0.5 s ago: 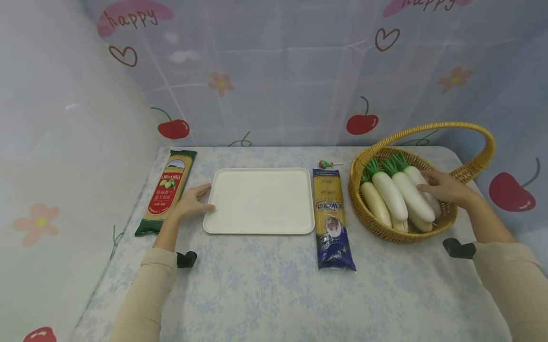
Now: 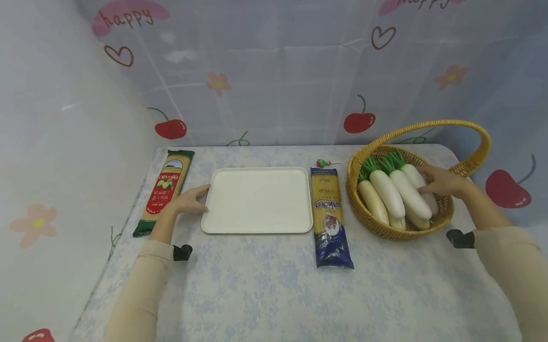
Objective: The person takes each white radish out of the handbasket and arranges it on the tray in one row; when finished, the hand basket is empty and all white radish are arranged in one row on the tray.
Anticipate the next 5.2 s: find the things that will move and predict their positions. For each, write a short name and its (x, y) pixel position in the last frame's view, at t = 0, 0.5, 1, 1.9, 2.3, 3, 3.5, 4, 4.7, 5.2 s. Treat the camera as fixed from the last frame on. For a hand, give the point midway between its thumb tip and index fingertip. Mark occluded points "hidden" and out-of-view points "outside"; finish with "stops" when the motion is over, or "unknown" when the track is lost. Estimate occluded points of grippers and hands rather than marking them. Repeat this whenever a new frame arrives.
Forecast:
white radish with green top: (420, 186) (419, 187) (420, 186) (424, 192) (424, 200) (411, 223) (388, 228) (351, 222) (309, 222) (286, 218)
right hand: (417, 179) (416, 178) (415, 175) (427, 179) (429, 186) (413, 209) (388, 214) (349, 208) (306, 209) (284, 205)

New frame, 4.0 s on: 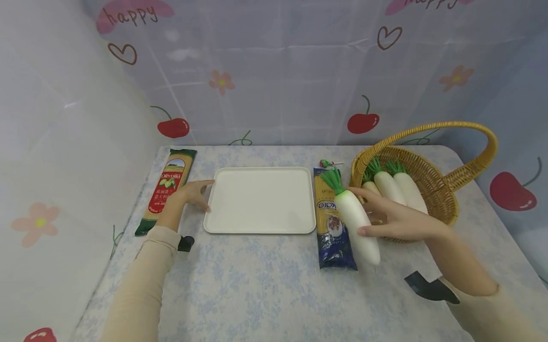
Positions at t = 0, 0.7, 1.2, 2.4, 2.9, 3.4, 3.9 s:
white radish with green top: (356, 223) (313, 223) (290, 219) (249, 200) (234, 196) (228, 199) (227, 200)
right hand: (354, 209) (310, 209) (287, 205) (250, 190) (237, 186) (231, 188) (231, 189)

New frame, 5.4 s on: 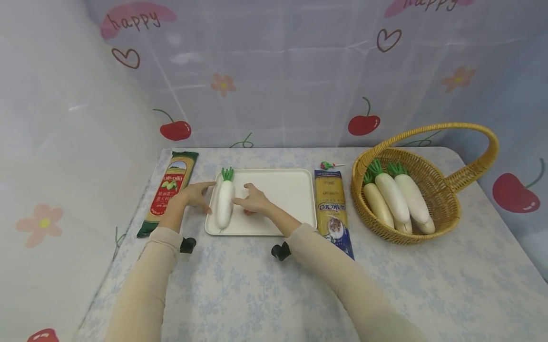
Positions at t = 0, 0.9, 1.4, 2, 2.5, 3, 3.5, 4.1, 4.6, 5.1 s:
right hand: (241, 192) (270, 197) (287, 200) (312, 213) (334, 219) (360, 213) (389, 197) (410, 183) (416, 177) (410, 180)

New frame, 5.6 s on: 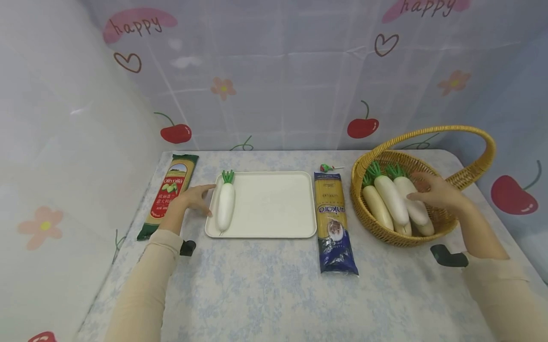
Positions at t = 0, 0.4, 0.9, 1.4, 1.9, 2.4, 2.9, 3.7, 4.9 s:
white radish with green top: (411, 200) (411, 200) (411, 199) (415, 196) (422, 193) (414, 199) (412, 216) (387, 222) (319, 208)
right hand: (411, 184) (410, 188) (410, 189) (416, 187) (424, 182) (418, 189) (416, 206) (388, 213) (319, 200)

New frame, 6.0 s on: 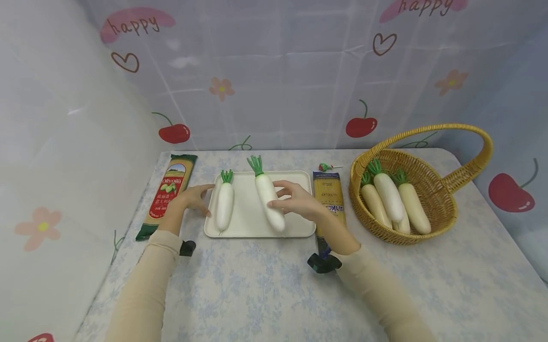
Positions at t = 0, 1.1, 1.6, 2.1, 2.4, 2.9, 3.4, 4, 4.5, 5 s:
white radish with green top: (269, 200) (250, 206) (247, 206) (243, 205) (242, 205) (237, 208) stops
right hand: (272, 194) (253, 201) (251, 199) (248, 200) (247, 201) (248, 201) (255, 199) (290, 193) (321, 189) (348, 194)

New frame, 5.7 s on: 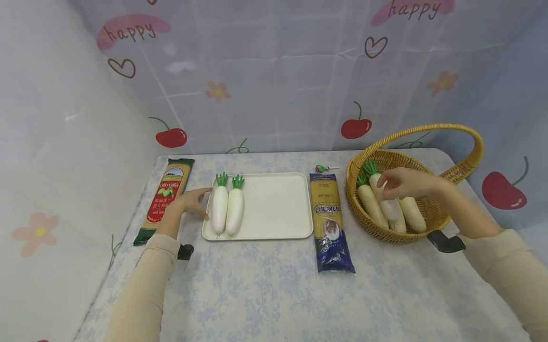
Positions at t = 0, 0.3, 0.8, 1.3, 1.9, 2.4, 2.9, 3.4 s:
white radish with green top: (384, 197) (384, 197) (384, 197) (385, 197) (389, 196) (396, 194) (401, 201) (406, 211)
right hand: (380, 193) (389, 188) (388, 184) (384, 185) (387, 184) (396, 182) (400, 186) (405, 198)

